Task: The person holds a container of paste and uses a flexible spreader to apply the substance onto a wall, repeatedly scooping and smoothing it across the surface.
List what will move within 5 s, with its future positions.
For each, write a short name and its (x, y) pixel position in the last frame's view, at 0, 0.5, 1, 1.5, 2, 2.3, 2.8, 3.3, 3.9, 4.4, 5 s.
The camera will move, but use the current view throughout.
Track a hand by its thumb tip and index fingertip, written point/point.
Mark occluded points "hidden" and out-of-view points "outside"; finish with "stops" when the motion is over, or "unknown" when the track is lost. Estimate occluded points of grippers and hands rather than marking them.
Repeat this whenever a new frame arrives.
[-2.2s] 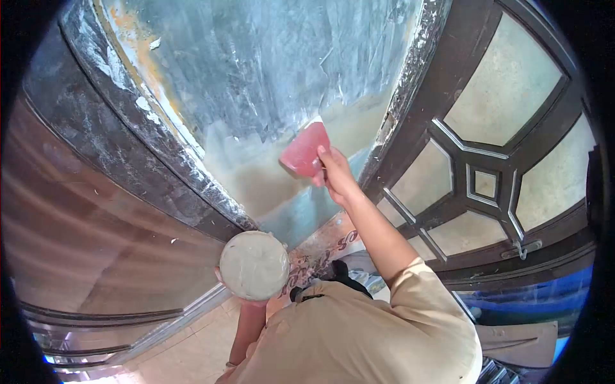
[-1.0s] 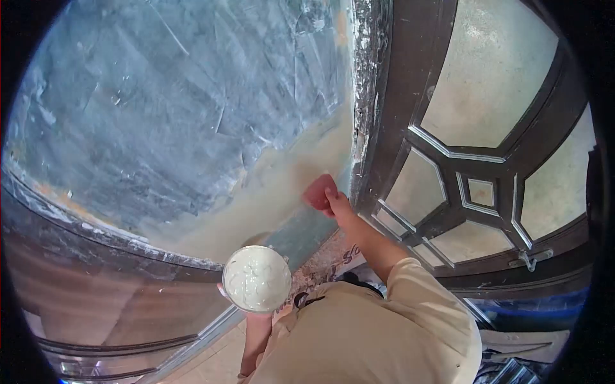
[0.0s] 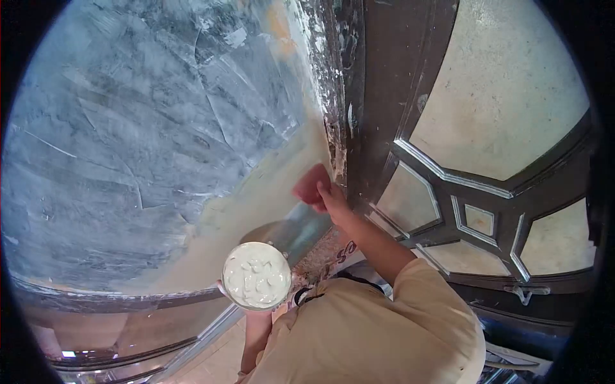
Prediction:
round container of pale paste: (257, 276) (262, 269) (243, 280) (231, 309) (238, 316) (232, 323) (228, 325) (213, 327) (224, 314) (221, 326) (219, 326)
red flexible spreader: (312, 184) (320, 186) (285, 219) (246, 248) (227, 298) (214, 303) (227, 275) (219, 297) (208, 290) (233, 266) (222, 260)
left hand: (216, 282)/(248, 249) (221, 276)/(252, 240) (203, 291)/(229, 250) (193, 317)/(215, 281) (195, 323)/(217, 290) (192, 328)/(215, 294) (190, 328)/(214, 295) (178, 331)/(203, 298) (186, 321)/(198, 294) (184, 328)/(208, 296) (181, 326)/(208, 293)
right hand: (316, 177)/(314, 181) (323, 181)/(325, 186) (301, 220)/(300, 213) (271, 259)/(259, 257) (213, 292)/(210, 274) (199, 294)/(197, 276) (210, 270)/(210, 254) (192, 288)/(194, 274) (187, 286)/(191, 268) (210, 256)/(217, 242) (186, 246)/(207, 262)

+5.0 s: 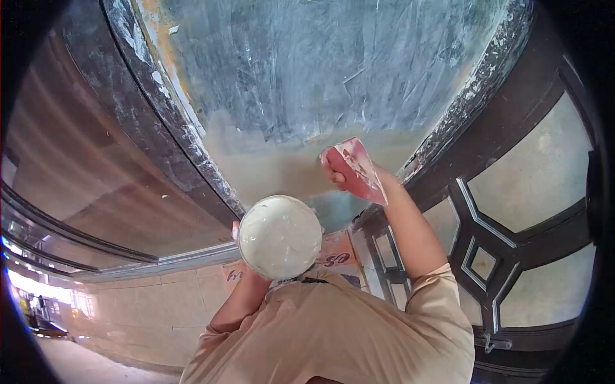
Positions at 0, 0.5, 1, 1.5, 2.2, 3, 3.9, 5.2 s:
round container of pale paste: (280, 237) (283, 236) (284, 236) (282, 236) (270, 232) (258, 236) (260, 235) (255, 237)
red flexible spreader: (356, 170) (323, 189) (305, 203) (299, 211) (301, 178) (294, 150) (302, 148) (315, 131)
left hand: (230, 218)/(291, 198) (231, 216)/(286, 199) (235, 218)/(281, 201) (231, 219)/(280, 201) (222, 218)/(273, 199) (216, 223)/(261, 204) (216, 220)/(263, 203) (212, 228)/(255, 208)
right hand: (339, 138)/(324, 167) (311, 168)/(320, 162) (295, 197)/(299, 174) (288, 197)/(293, 173) (301, 172)/(303, 148) (301, 144)/(309, 132) (314, 143)/(323, 129) (320, 132)/(331, 123)

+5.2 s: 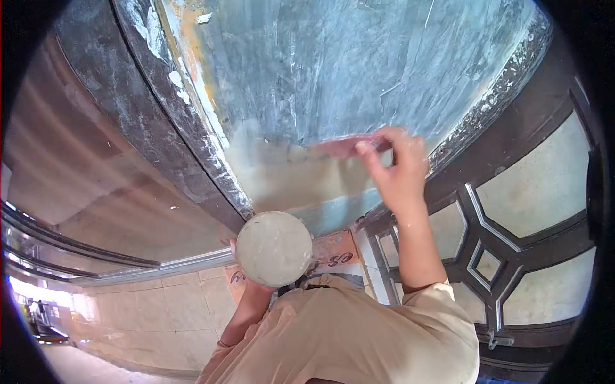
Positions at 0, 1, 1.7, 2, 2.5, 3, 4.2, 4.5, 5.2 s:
round container of pale paste: (274, 249) (273, 246) (275, 255) (282, 255) (307, 250) (336, 242) (284, 257) (289, 266) (279, 259)
red flexible spreader: (351, 146) (321, 218) (280, 247) (292, 261) (344, 247) (362, 240) (370, 137) (377, 152) (375, 142)
left hand: (228, 241)/(273, 218) (226, 230)/(274, 213) (231, 235)/(279, 218) (234, 238)/(280, 218) (259, 245)/(300, 217) (292, 243)/(327, 214) (238, 255)/(276, 226) (236, 263)/(287, 231) (230, 261)/(268, 230)
right hand: (356, 148)/(368, 138) (329, 214)/(330, 194) (280, 248)/(283, 249) (295, 265)/(291, 263) (344, 254)/(341, 250) (363, 244)/(358, 236) (380, 137)/(382, 126) (387, 142)/(393, 130) (379, 140)/(390, 131)

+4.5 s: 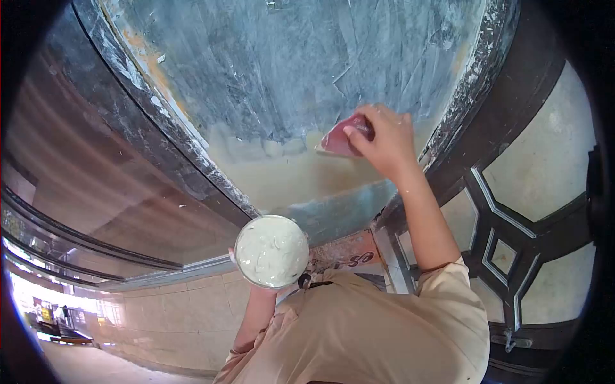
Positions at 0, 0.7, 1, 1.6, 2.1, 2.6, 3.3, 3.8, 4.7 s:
round container of pale paste: (271, 252) (270, 249) (271, 245) (267, 244) (264, 248) (267, 246) (261, 252) (257, 251) (239, 254)
red flexible spreader: (344, 137) (334, 127) (331, 145) (334, 147) (337, 174) (330, 222) (326, 201) (317, 177) (295, 165)
left hand: (225, 248)/(268, 219) (225, 250)/(261, 222) (228, 244)/(261, 219) (224, 242)/(258, 217) (219, 245)/(258, 217) (218, 246)/(254, 214) (214, 251)/(256, 217) (214, 252)/(251, 221) (200, 244)/(237, 224)
right hand: (351, 126)/(358, 114) (337, 124)/(348, 114) (332, 143)/(340, 133) (338, 140)/(351, 133) (342, 167)/(356, 161) (322, 202)/(324, 199) (322, 186)/(327, 176) (328, 181)/(324, 177) (309, 173)/(308, 169)

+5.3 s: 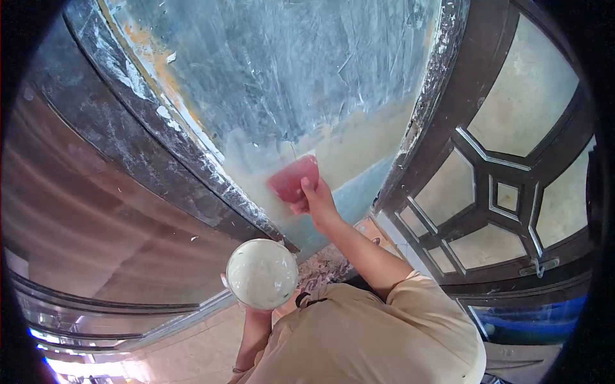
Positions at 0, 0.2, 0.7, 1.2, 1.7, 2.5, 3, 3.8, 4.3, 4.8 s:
round container of pale paste: (261, 275) (257, 277) (264, 275) (280, 265) (316, 249) (347, 234) (369, 219) (378, 212) (375, 221) (360, 228)
red flexible spreader: (294, 179) (311, 224) (322, 192) (335, 173) (356, 145) (386, 154) (387, 165) (402, 184) (395, 191) (374, 192)
left hand: (218, 275)/(255, 246) (216, 279)/(251, 250) (222, 276)/(255, 250) (236, 265)/(274, 235) (272, 250)/(301, 219) (308, 236)/(332, 206) (332, 222)/(356, 191) (338, 225)/(359, 192) (334, 235)/(357, 199) (321, 246)/(341, 207)
right hand: (305, 179)/(301, 180) (317, 216)/(314, 219) (333, 186)/(328, 190) (344, 170)/(339, 176) (368, 142)/(361, 149) (391, 149)/(387, 157) (392, 166)/(392, 169) (399, 174)/(388, 173) (389, 185)/(377, 183) (379, 188)/(368, 182)

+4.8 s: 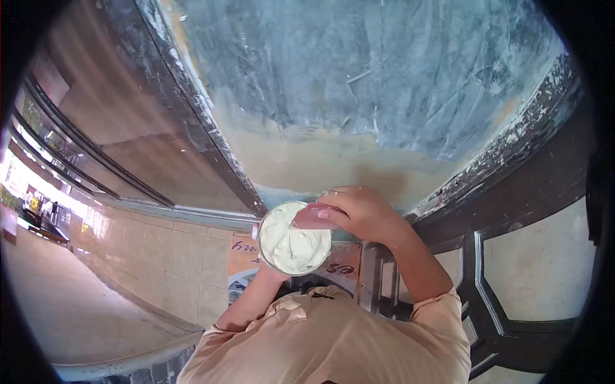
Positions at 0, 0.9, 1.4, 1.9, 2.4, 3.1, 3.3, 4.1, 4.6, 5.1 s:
round container of pale paste: (294, 238) (246, 217) (240, 218) (229, 219) (225, 217) (223, 218) (217, 216) (215, 216) (216, 219) (222, 222)
red flexible spreader: (317, 217) (290, 133) (288, 115) (268, 127) (256, 135) (243, 148) (246, 100) (242, 97) (276, 113) (316, 110)
left hand: (250, 224)/(295, 209) (209, 200)/(254, 190) (207, 203)/(246, 193) (196, 208)/(231, 195) (192, 205)/(229, 193) (190, 206)/(226, 193) (185, 204)/(220, 190) (184, 205)/(217, 191) (184, 205)/(220, 194) (188, 208)/(225, 198)
right hand: (322, 217)/(321, 205) (304, 136)/(306, 125) (296, 124)/(300, 113) (284, 126)/(287, 116) (271, 136)/(266, 124) (260, 145)/(256, 135) (256, 114)/(255, 101) (253, 107)/(251, 94) (284, 124)/(290, 114) (318, 122)/(327, 114)

